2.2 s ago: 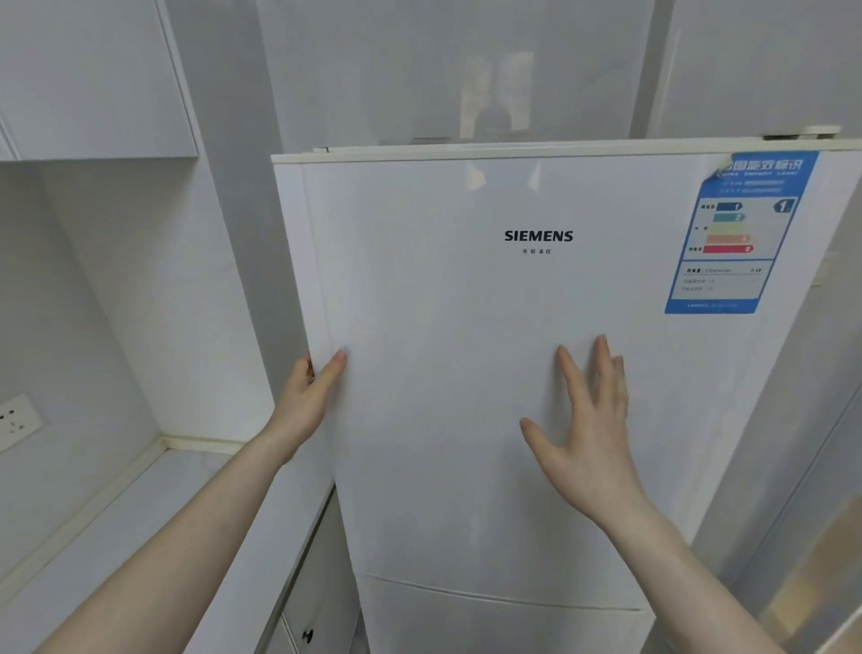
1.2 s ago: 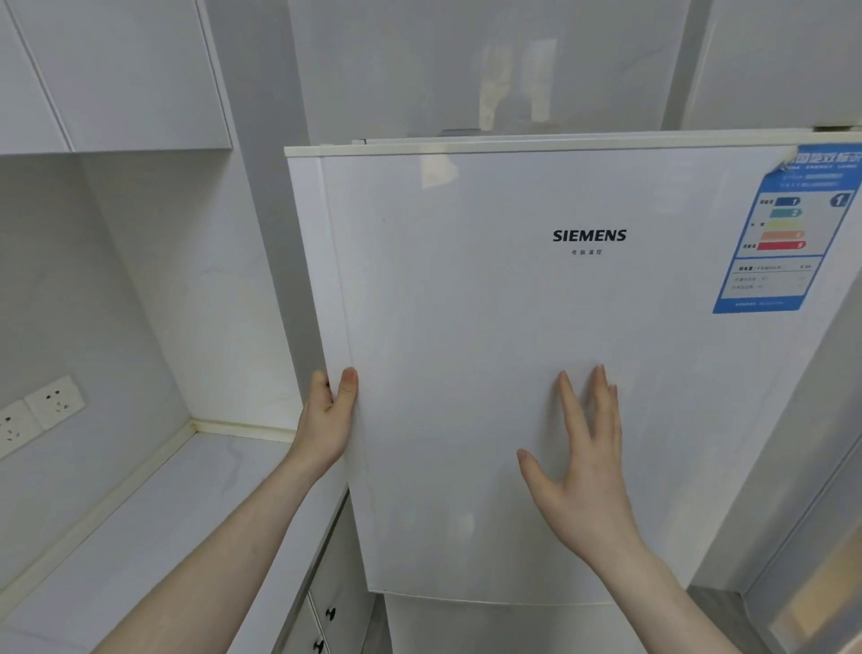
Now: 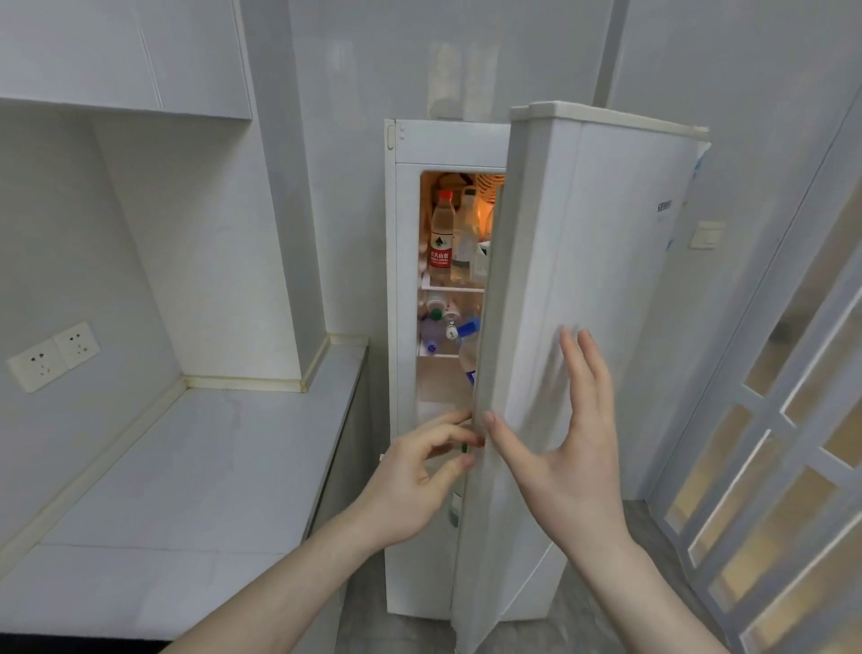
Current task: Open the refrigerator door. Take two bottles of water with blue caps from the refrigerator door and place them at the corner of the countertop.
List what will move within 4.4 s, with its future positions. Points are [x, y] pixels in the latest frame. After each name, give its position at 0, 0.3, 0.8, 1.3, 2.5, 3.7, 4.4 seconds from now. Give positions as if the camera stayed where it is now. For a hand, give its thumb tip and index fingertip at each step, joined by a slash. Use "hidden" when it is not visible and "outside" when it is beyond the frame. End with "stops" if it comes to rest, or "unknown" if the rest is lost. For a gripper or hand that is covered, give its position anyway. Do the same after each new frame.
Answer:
white upper refrigerator door: [566, 351] [622, 388] [769, 425] [822, 424] [822, 424] hidden hidden
small blue-capped water bottle: [470, 348] [470, 348] [470, 348] [692, 474] [855, 468] outside hidden
small blue-capped water bottle: hidden [565, 381] [565, 381] [565, 381] outside outside hidden
left hand: [468, 451]/[481, 439] [487, 456]/[505, 453] [516, 430]/[529, 411] [577, 420]/[590, 401] [781, 446]/[766, 399] outside unknown
right hand: [490, 415]/[563, 331] [615, 474]/[692, 396] [718, 519]/[724, 472] [660, 495]/[701, 443] [818, 481]/[847, 468] outside unknown

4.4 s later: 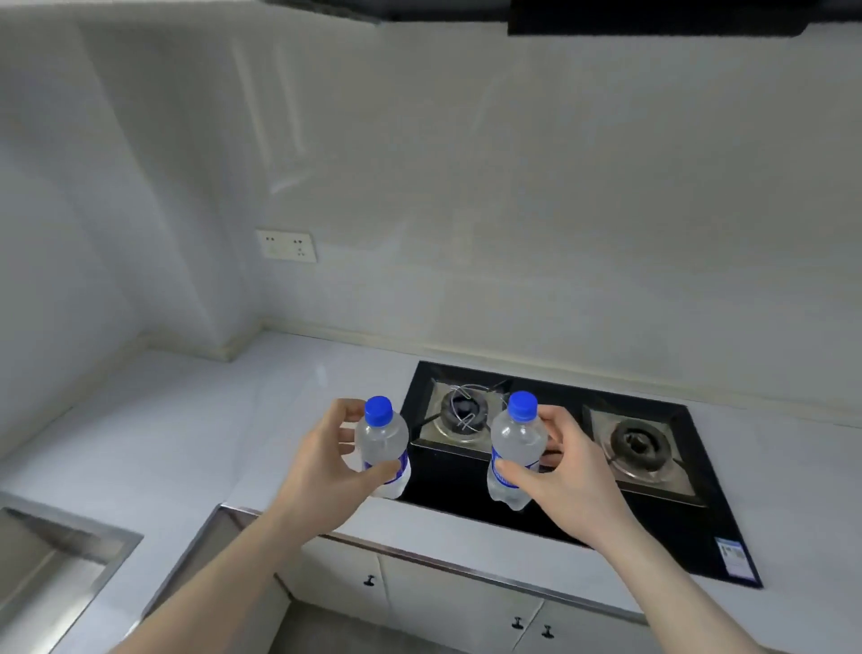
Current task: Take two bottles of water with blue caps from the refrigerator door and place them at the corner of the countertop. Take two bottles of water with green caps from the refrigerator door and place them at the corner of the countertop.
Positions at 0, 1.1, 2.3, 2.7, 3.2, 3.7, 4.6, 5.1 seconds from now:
small blue-capped water bottle: [516, 452] [94, 419] [58, 424] [31, 433] outside outside outside hidden
small blue-capped water bottle: [382, 448] outside outside outside outside outside outside hidden
left hand: [396, 465]/[377, 414] outside outside outside outside outside [71, 451]/[78, 417] [218, 435]/[242, 399]
right hand: [497, 469]/[518, 418] [78, 438]/[94, 403] [48, 433]/[62, 414] [26, 442]/[32, 423] [4, 435]/[1, 422] [20, 428]/[21, 401] [131, 424]/[127, 393] [274, 443]/[295, 399]

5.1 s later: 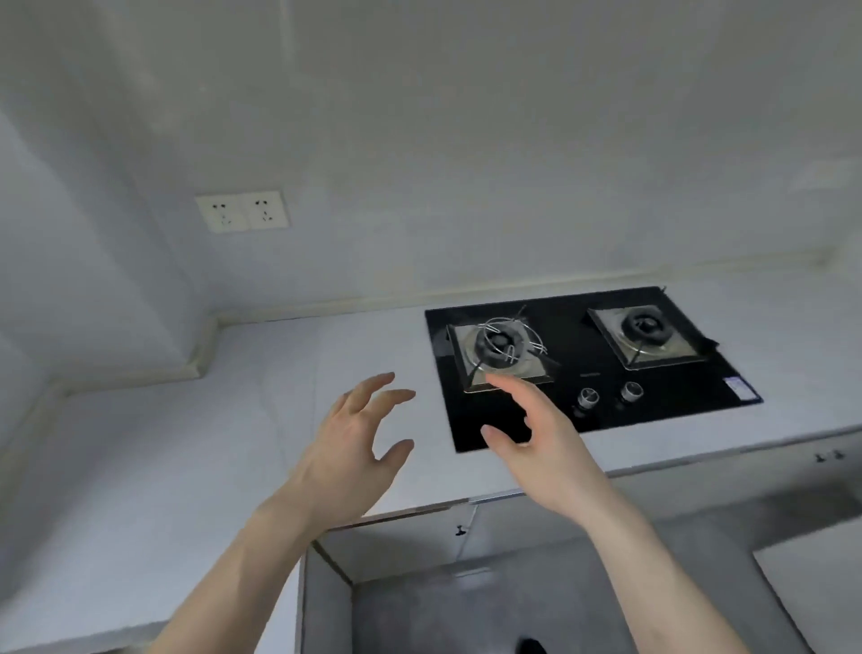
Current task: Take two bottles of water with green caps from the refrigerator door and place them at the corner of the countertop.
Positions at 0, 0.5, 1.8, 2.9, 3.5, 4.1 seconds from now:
left hand: [407, 438]/[414, 389] [785, 422]/[809, 375] outside unknown
right hand: [488, 424]/[486, 371] outside outside outside outside outside

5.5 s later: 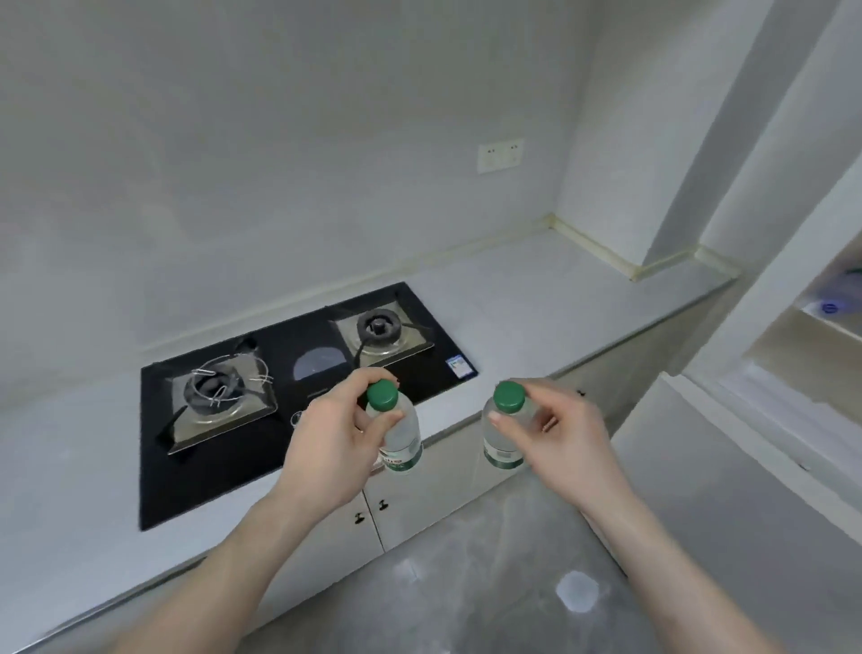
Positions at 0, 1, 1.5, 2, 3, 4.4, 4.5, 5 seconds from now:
green-capped water bottle: [506, 426] outside outside outside outside outside stops
green-capped water bottle: [395, 427] outside outside outside outside outside stops
left hand: [397, 410]/[397, 384] outside outside outside outside outside outside outside
right hand: [494, 413]/[496, 401] outside outside outside outside outside outside outside

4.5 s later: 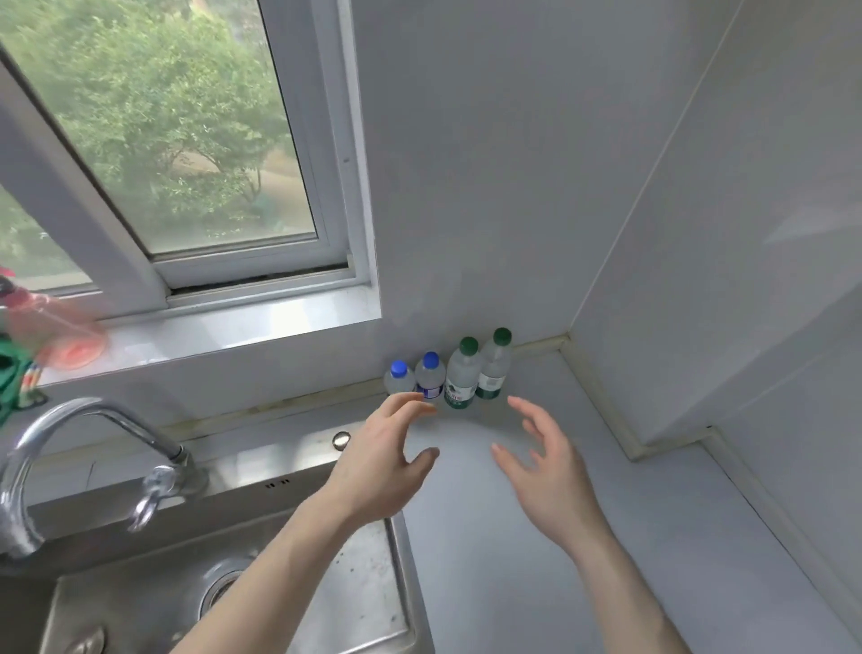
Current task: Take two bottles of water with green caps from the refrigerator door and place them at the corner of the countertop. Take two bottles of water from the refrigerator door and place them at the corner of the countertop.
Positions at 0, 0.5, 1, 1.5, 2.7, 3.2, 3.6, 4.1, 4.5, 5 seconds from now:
left hand: [435, 447]/[437, 409] [463, 577]/[477, 529] outside outside unknown
right hand: [497, 446]/[508, 398] [558, 623]/[579, 556] outside unknown

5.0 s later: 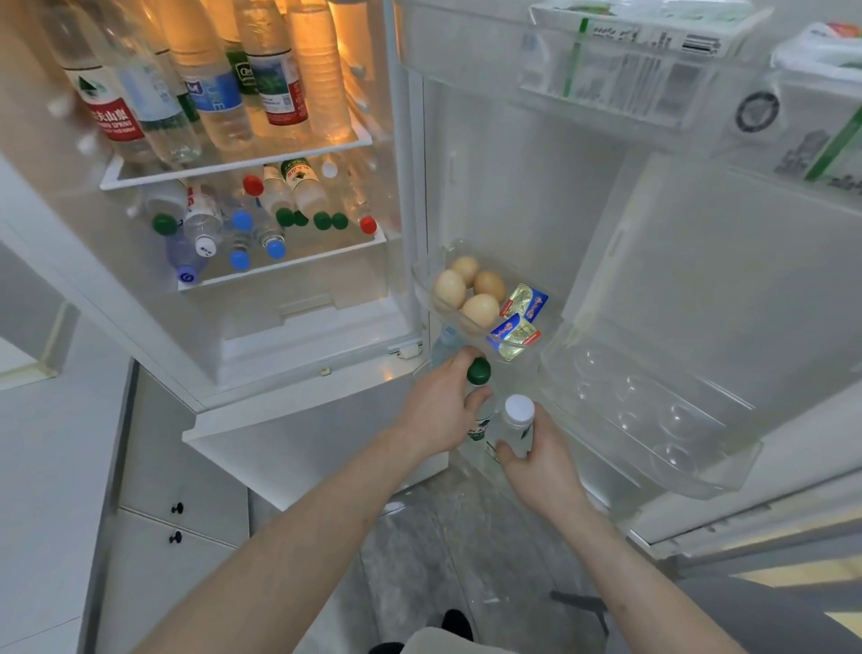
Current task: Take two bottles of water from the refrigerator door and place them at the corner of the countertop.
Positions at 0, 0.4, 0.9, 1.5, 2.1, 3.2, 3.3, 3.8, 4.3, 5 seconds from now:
green-capped water bottle: [480, 401] [465, 412] [265, 495] outside outside hidden hidden hidden hidden hidden
white-capped clear bottle: [512, 430] [513, 432] [350, 463] [39, 608] outside hidden hidden hidden hidden hidden
left hand: [488, 386]/[480, 360] [464, 409]/[460, 384] [249, 496]/[236, 470] outside unknown
right hand: [501, 443]/[512, 409] [497, 438]/[505, 410] [332, 472]/[336, 432] [30, 624]/outside outside unknown

